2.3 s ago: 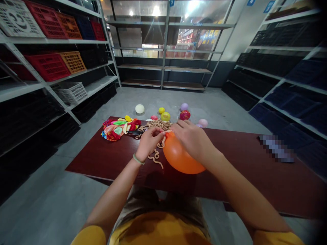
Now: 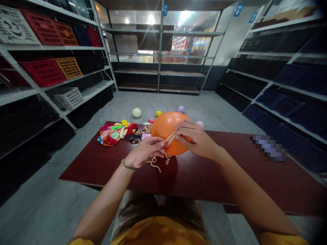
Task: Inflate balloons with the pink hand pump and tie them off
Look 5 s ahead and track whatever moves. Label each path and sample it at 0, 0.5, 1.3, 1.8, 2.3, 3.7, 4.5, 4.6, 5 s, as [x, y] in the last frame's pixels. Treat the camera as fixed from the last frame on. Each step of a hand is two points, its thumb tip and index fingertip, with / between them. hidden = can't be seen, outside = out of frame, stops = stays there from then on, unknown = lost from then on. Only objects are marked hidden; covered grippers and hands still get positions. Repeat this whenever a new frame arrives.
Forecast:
orange balloon: [172, 131] [177, 139] [179, 141] [175, 136] [171, 129] [162, 113] [167, 117] [167, 122] [172, 127]
left hand: [167, 143]/[166, 146] [175, 151]/[169, 158] [167, 141]/[168, 150] [162, 139]/[164, 146] [160, 141]/[160, 141] [160, 140]/[158, 139] [163, 144]/[159, 142] [163, 143]/[158, 142] [159, 136]/[155, 139]
right hand: [178, 136]/[176, 141] [167, 136]/[179, 142] [171, 136]/[172, 137] [174, 136]/[173, 141] [169, 145]/[169, 146] [166, 140]/[164, 141] [164, 142]/[164, 145] [165, 141]/[166, 145] [170, 141]/[171, 145]

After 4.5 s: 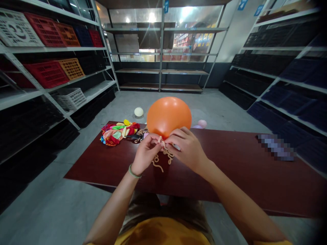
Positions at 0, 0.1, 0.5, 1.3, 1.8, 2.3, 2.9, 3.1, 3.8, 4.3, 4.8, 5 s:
orange balloon: [169, 117] [168, 122] [175, 127] [175, 124] [168, 118] [170, 120] [176, 113] [176, 103] [159, 118] stops
left hand: [165, 144]/[161, 142] [165, 143]/[160, 142] [160, 137]/[157, 140] [160, 138]/[157, 141] [161, 141]/[159, 144] [164, 143]/[162, 145] [161, 125]/[158, 114] [164, 114]/[162, 108] [136, 124]/[137, 124] [118, 135]/[119, 134] stops
right hand: [166, 142]/[167, 145] [167, 141]/[168, 145] [172, 141]/[173, 145] [175, 143]/[175, 145] [190, 132]/[195, 123] [181, 130]/[189, 120] [184, 124]/[196, 113] [185, 112]/[196, 106] [157, 123]/[156, 123] [131, 128]/[128, 127] [127, 125]/[128, 124] [132, 121]/[130, 121]

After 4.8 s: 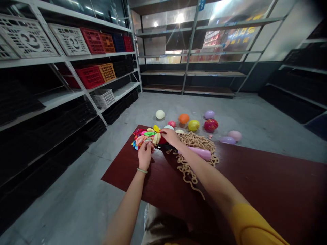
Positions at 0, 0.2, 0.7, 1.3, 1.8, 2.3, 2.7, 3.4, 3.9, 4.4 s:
plain red balloon: [162, 140] [165, 136] [188, 147] [205, 159] [202, 156] [185, 156] [169, 152] [169, 152] [170, 151] [174, 150]
pink hand pump: [198, 153] [198, 153] [198, 153] [198, 153] [198, 153] [198, 153] [189, 151] [220, 182] [213, 181] [209, 180]
left hand: [151, 142]/[152, 142] [152, 143]/[154, 143] [187, 151]/[185, 147] [201, 158]/[196, 155] [196, 157]/[201, 164] [193, 156]/[194, 154] [177, 150]/[175, 143] [175, 148]/[175, 143] [176, 148]/[176, 144] [179, 148]/[184, 151]
right hand: [159, 133]/[159, 131] [167, 129]/[164, 129] [192, 139]/[191, 136] [217, 163]/[217, 161] [207, 160]/[205, 159] [201, 167]/[194, 165] [193, 155]/[189, 146] [227, 192]/[220, 172] [219, 190]/[213, 171] [212, 189]/[209, 171]

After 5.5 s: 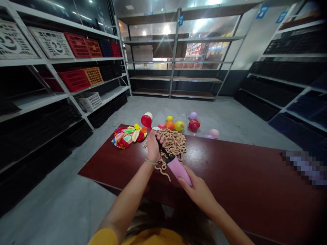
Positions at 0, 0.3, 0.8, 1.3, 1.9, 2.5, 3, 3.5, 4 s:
plain red balloon: [146, 121] [145, 125] [138, 124] [130, 122] [150, 125] [142, 123] [136, 123] [142, 124] [136, 121]
pink hand pump: [178, 169] [170, 169] [176, 178] [171, 175] [172, 171] [179, 176] [185, 185] [172, 170] [184, 183]
left hand: [155, 128]/[157, 135] [154, 132]/[155, 139] [147, 130]/[149, 137] [140, 129]/[142, 136] [156, 136]/[158, 142] [152, 134]/[154, 140] [146, 132]/[149, 139] [153, 136]/[155, 142] [145, 132]/[147, 138]
right hand: [180, 177]/[179, 165] [172, 173]/[171, 164] [179, 185]/[176, 174] [174, 186]/[173, 171] [176, 179]/[174, 168] [181, 183]/[180, 170] [188, 196]/[185, 177] [176, 178]/[175, 166] [188, 195]/[185, 178]

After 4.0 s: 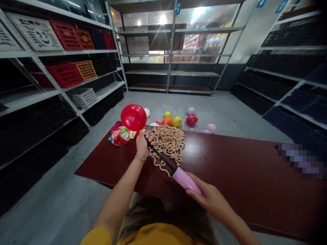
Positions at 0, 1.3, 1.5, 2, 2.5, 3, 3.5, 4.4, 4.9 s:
plain red balloon: [133, 118] [139, 121] [146, 121] [138, 116] [142, 116] [140, 115] [130, 114] [130, 114] [144, 117]
pink hand pump: [185, 180] [173, 171] [173, 171] [183, 178] [178, 174] [174, 168] [182, 174] [182, 176] [175, 169]
left hand: [143, 128]/[145, 135] [151, 134]/[153, 140] [154, 134]/[156, 141] [148, 129]/[151, 135] [150, 130]/[152, 136] [151, 130]/[153, 137] [143, 126]/[146, 132] [145, 128]/[147, 134] [152, 133]/[154, 140]
right hand: [188, 190]/[185, 173] [174, 174]/[172, 164] [176, 175]/[174, 164] [185, 184]/[181, 172] [180, 182]/[177, 169] [175, 172]/[173, 162] [184, 182]/[180, 168] [183, 185]/[181, 169] [177, 178]/[175, 164]

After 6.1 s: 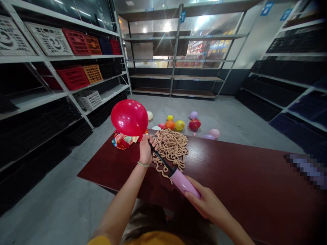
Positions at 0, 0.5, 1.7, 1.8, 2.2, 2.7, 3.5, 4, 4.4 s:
plain red balloon: [130, 118] [140, 124] [113, 124] [122, 121] [144, 122] [156, 115] [194, 146] [201, 147] [214, 145]
pink hand pump: [183, 183] [171, 174] [153, 140] [152, 140] [154, 144] stops
left hand: [146, 132]/[149, 138] [152, 140]/[153, 146] [133, 140]/[138, 145] [134, 140]/[139, 146] [139, 142]/[143, 148] [159, 141]/[159, 150] [176, 153]/[171, 163] [174, 150]/[171, 159] [181, 153]/[175, 150]
right hand: [185, 193]/[182, 177] [171, 178]/[170, 167] [157, 144]/[154, 135] [157, 145]/[154, 136] [158, 145]/[157, 138] [177, 143]/[169, 132] [179, 157]/[173, 151] [180, 153]/[174, 153] [185, 151]/[181, 149]

